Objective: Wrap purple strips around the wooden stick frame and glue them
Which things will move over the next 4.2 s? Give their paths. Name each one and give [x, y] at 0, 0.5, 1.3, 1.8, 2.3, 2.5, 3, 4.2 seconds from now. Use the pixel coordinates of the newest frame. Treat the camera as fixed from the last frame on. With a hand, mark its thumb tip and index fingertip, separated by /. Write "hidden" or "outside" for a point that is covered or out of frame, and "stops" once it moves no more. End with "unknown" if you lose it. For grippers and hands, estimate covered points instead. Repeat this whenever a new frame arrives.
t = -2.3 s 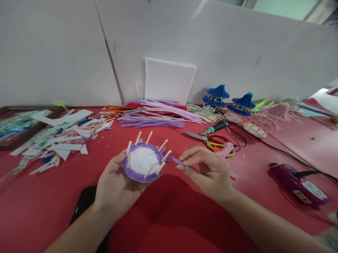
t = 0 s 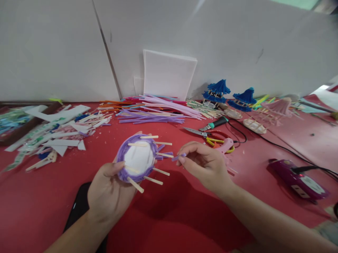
round purple base with wooden sticks: [137, 158] [139, 160] [139, 161] [140, 161] [137, 157] [141, 160] [144, 162] [142, 161]
short purple pipe cleaner strip: [178, 157] [178, 157] [177, 158] [176, 159] [172, 155] [175, 159] [177, 166] [177, 164]
left hand: [125, 158]/[135, 135] [130, 159]/[140, 135] [133, 162]/[141, 136] [133, 164]/[143, 140] [124, 157]/[136, 137] [124, 155]/[136, 143] [130, 157]/[143, 148] [127, 156]/[142, 145]
right hand: [180, 158]/[182, 159] [180, 157]/[182, 161] [178, 158]/[181, 161] [177, 158]/[180, 162] [177, 157]/[178, 158] [179, 159]/[180, 164] [179, 167]/[179, 166] [179, 165]/[178, 164]

